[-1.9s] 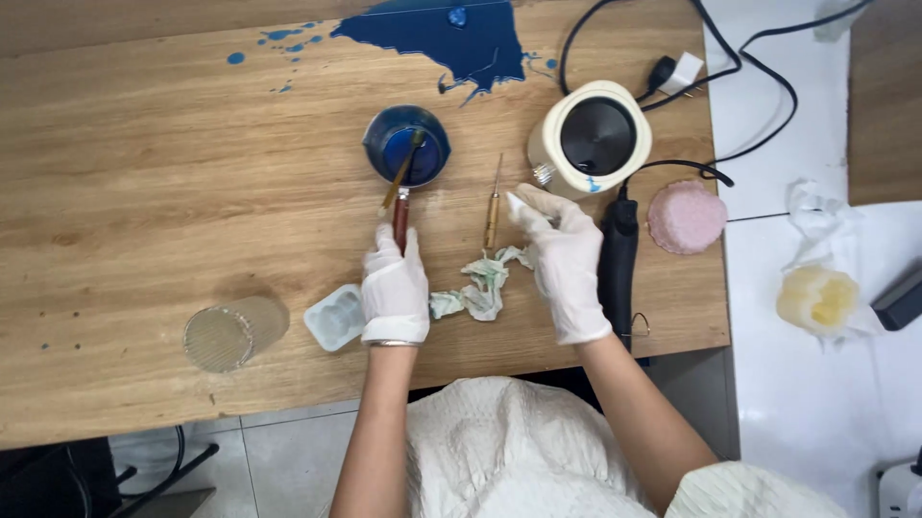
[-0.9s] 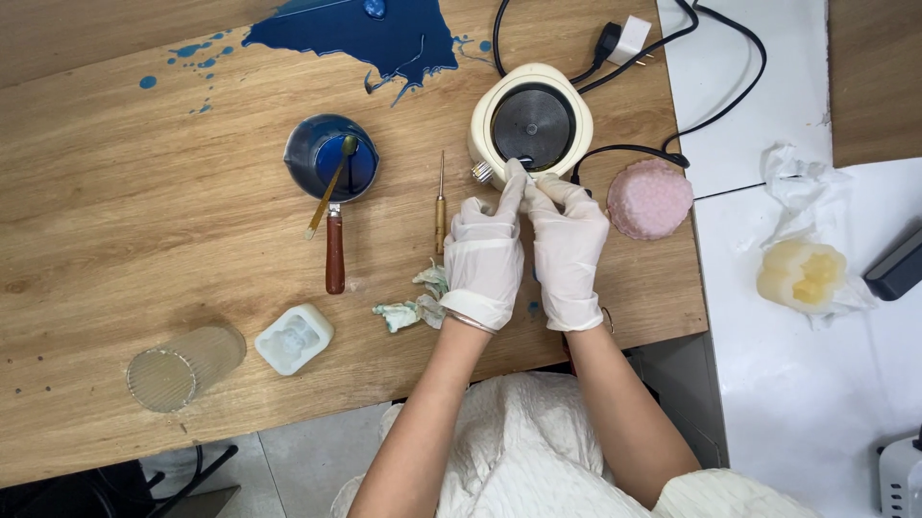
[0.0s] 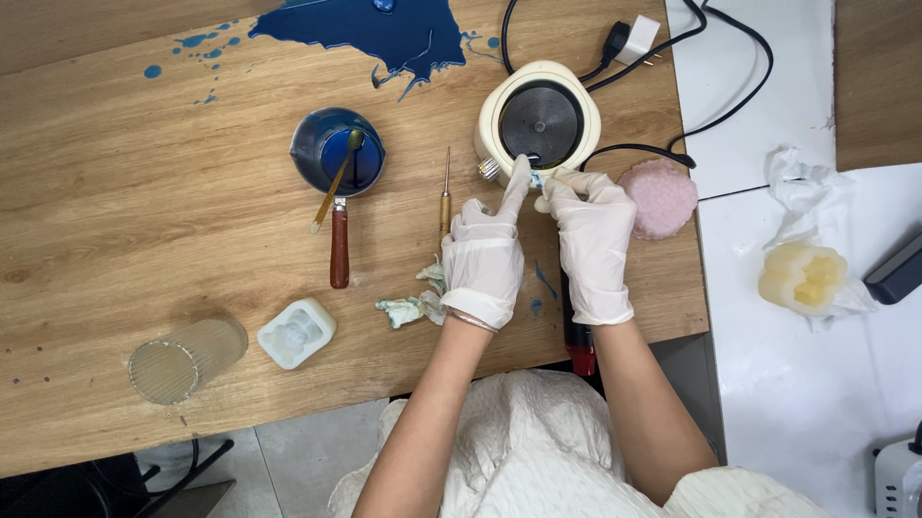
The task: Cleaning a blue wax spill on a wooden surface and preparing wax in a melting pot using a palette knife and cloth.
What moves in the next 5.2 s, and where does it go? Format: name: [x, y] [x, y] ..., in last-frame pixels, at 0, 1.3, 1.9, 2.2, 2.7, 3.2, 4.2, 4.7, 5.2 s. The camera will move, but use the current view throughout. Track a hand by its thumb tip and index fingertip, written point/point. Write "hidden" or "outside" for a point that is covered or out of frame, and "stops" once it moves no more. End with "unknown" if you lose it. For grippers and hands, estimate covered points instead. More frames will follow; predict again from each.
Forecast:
small metal pot with wooden handle: [339, 154] [337, 176] [351, 179] stops
long gold stirring spoon: [339, 177] [347, 185] [339, 198] stops
small pointed scraper blade: [543, 180] [379, 195] [489, 253] [543, 280] stops
larger crumpled stained tissue: [431, 289] [431, 289] [457, 285] [449, 305] [527, 179] [504, 167] [613, 170] [597, 299] [571, 242]
left hand: [502, 239]/[526, 163] [352, 245]/[339, 205] [448, 325]/[460, 304] [454, 305]/[455, 292] [479, 254]/[435, 200] [535, 183]/[464, 99] [539, 250]/[471, 127] [626, 350]/[598, 233] [580, 319]/[540, 230]
right hand: [547, 182]/[550, 176] [386, 223]/[381, 213] [536, 269]/[545, 260] [462, 338]/[463, 289] [523, 178]/[526, 143] [512, 184]/[511, 178] [624, 160]/[626, 148] [635, 306]/[629, 267] [576, 270]/[575, 262]

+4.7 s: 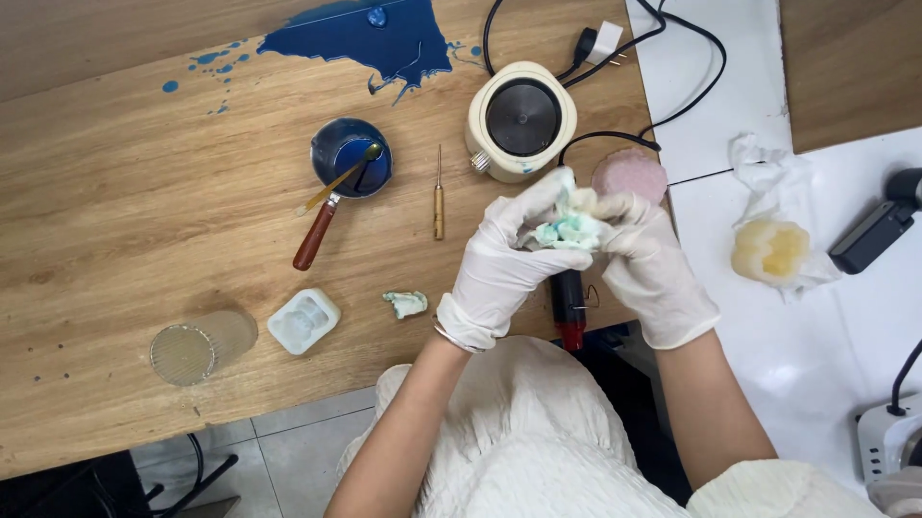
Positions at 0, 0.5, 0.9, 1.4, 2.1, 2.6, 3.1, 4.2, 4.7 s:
small pointed scraper blade: [527, 252] [527, 252] [527, 252] [527, 252] [527, 252] [524, 256] [582, 260] [530, 340] [540, 341]
larger crumpled stained tissue: [568, 230] [545, 196] [544, 142] [505, 144] [463, 273] [440, 288] stops
left hand: [592, 263]/[562, 165] [554, 251]/[513, 169] [531, 184]/[489, 66] [501, 137]/[479, 65] [376, 255]/[343, 223] [293, 365]/[278, 345] [243, 370]/[239, 348] [310, 393]/[316, 369] [281, 381]/[279, 352]
right hand: [601, 235]/[595, 205] [551, 217]/[551, 213] [552, 144]/[544, 146] [500, 164]/[499, 153] [487, 285]/[481, 279] [520, 260]/[527, 264] [551, 273]/[566, 279] [526, 344]/[524, 347] [528, 345]/[526, 347]

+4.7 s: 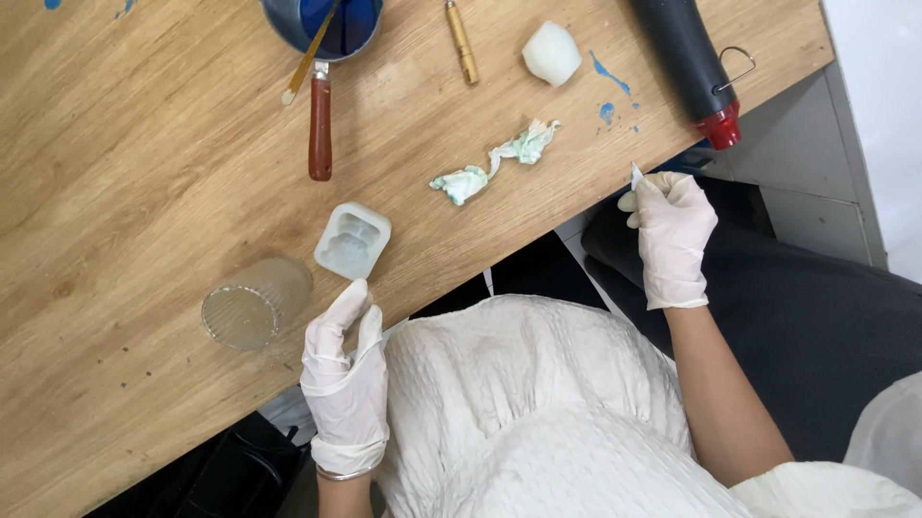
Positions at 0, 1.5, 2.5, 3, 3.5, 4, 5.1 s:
small metal pot with wooden handle: [323, 24] [323, 24] [323, 24] [323, 24] [323, 24] [323, 24] [288, 7]
small pointed scraper blade: [635, 176] [609, 109] [582, 56] [585, 96] [591, 122] [378, 32] [298, 39]
left hand: [377, 317]/[360, 287] [381, 327]/[371, 308] [580, 186]/[555, 127] [599, 140]/[537, 88] [587, 132]/[574, 106] [385, 46]/[349, 33] [296, 104]/[306, 122]
right hand: [641, 180]/[638, 184] [608, 114]/[606, 123] [588, 61]/[590, 76] [611, 90]/[587, 86] [598, 125]/[598, 118] [378, 24]/[395, 29] [334, 56]/[303, 53]

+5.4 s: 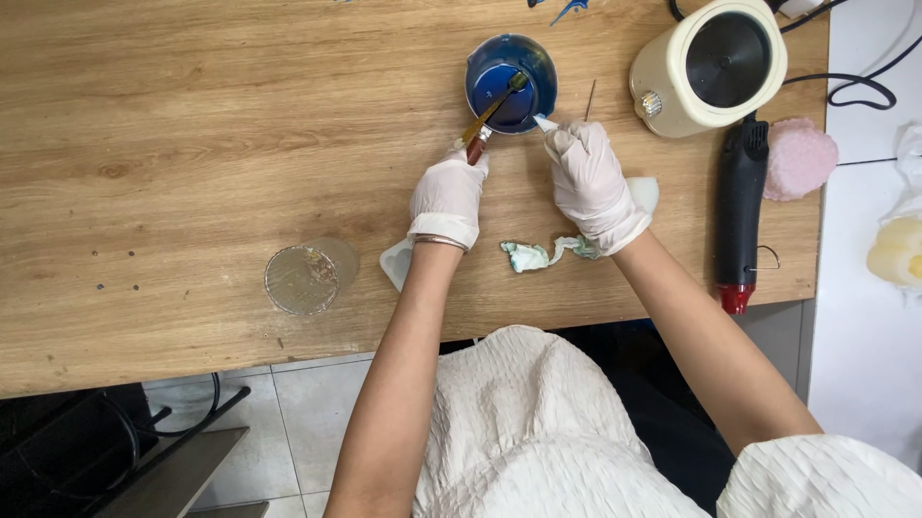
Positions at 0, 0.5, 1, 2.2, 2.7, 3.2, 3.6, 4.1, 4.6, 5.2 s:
small metal pot with wooden handle: [511, 86] [510, 87] [510, 87] [526, 88] [534, 80] stops
long gold stirring spoon: [491, 108] [492, 114] [492, 114] [526, 115] [537, 114] stops
small pointed scraper blade: [545, 124] [613, 197] hidden [568, 169] [677, 262] [671, 271] [633, 249] [662, 166] [614, 208] [555, 104]
small white wax candle: [644, 194] [644, 194] [644, 194] [644, 194] [644, 194] [625, 182] [530, 229] [506, 220] stops
left hand: [485, 154]/[468, 163] [525, 197]/[470, 145] [595, 291]/[598, 276] [503, 163]/[486, 164] [557, 259]/[563, 234] [652, 212]/[687, 162] [564, 247]/[592, 189] [624, 278]/[641, 246] [601, 265]/[588, 232] [548, 105]/[549, 107]
right hand: [557, 155]/[544, 144] [638, 213]/[624, 207] [615, 298]/[603, 303] [569, 186]/[579, 193] [680, 271]/[678, 270] [673, 275]/[665, 286] [632, 256]/[620, 263] [662, 165]/[665, 163] [620, 209]/[618, 227] [556, 127]/[547, 134]

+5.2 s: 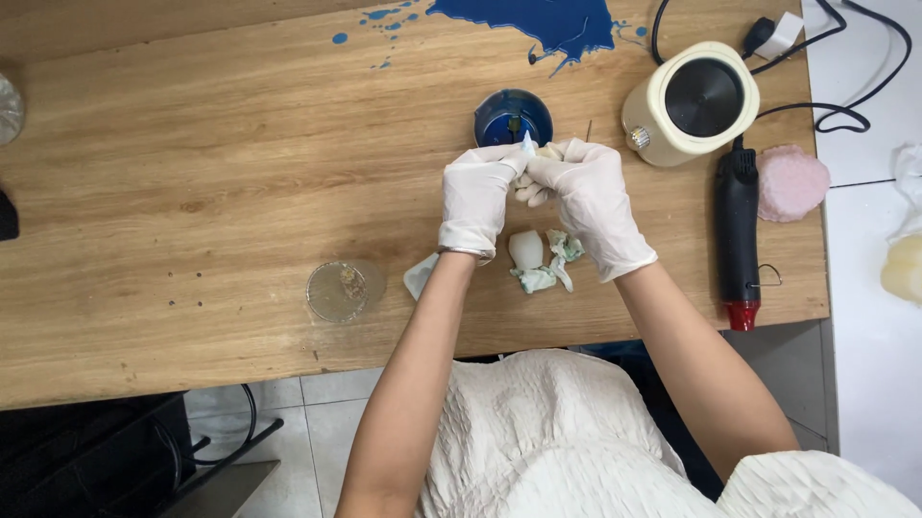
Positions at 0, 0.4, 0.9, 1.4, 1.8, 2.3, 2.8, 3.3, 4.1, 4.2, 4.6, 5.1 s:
small metal pot with wooden handle: [513, 119] [513, 119] [513, 119] [493, 125] [387, 118] [338, 123] stops
long gold stirring spoon: [514, 131] [514, 131] [514, 131] [498, 145] [404, 134] [361, 136] stops
small pointed scraper blade: [529, 144] [535, 139] [532, 137] [606, 191] [602, 75] outside outside outside outside outside outside outside
left hand: [526, 146]/[529, 149] [531, 126]/[527, 139] [506, 135]/[493, 132] [470, 201]/[450, 199] [411, 192]/[400, 207] [417, 297]/[374, 264] [405, 326]/[388, 317] [399, 338]/[396, 337] [405, 351]/[398, 345] [406, 362]/[401, 356] unknown
right hand: [532, 162]/[524, 169] [533, 150]/[532, 153] [532, 143]/[538, 144] [603, 196]/[599, 206] [608, 84]/[611, 107] outside outside outside outside outside outside outside

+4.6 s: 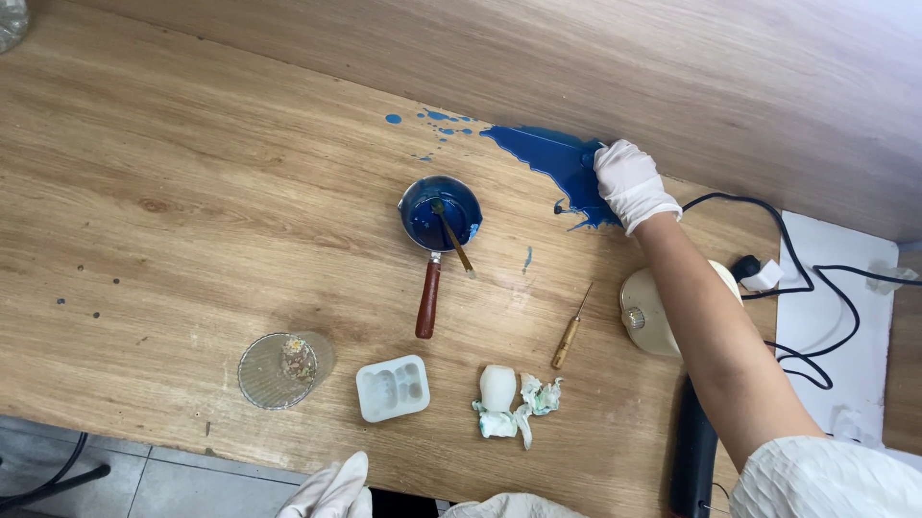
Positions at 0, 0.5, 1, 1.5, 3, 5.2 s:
small pointed scraper blade: [602, 145] [598, 142] [595, 143] [589, 154] [616, 165] hidden
right hand: [604, 161]/[607, 161] [613, 158]/[615, 159] [602, 162]/[609, 162] [595, 169]/[604, 171] [625, 178]/[635, 178] [577, 263]/[580, 271]

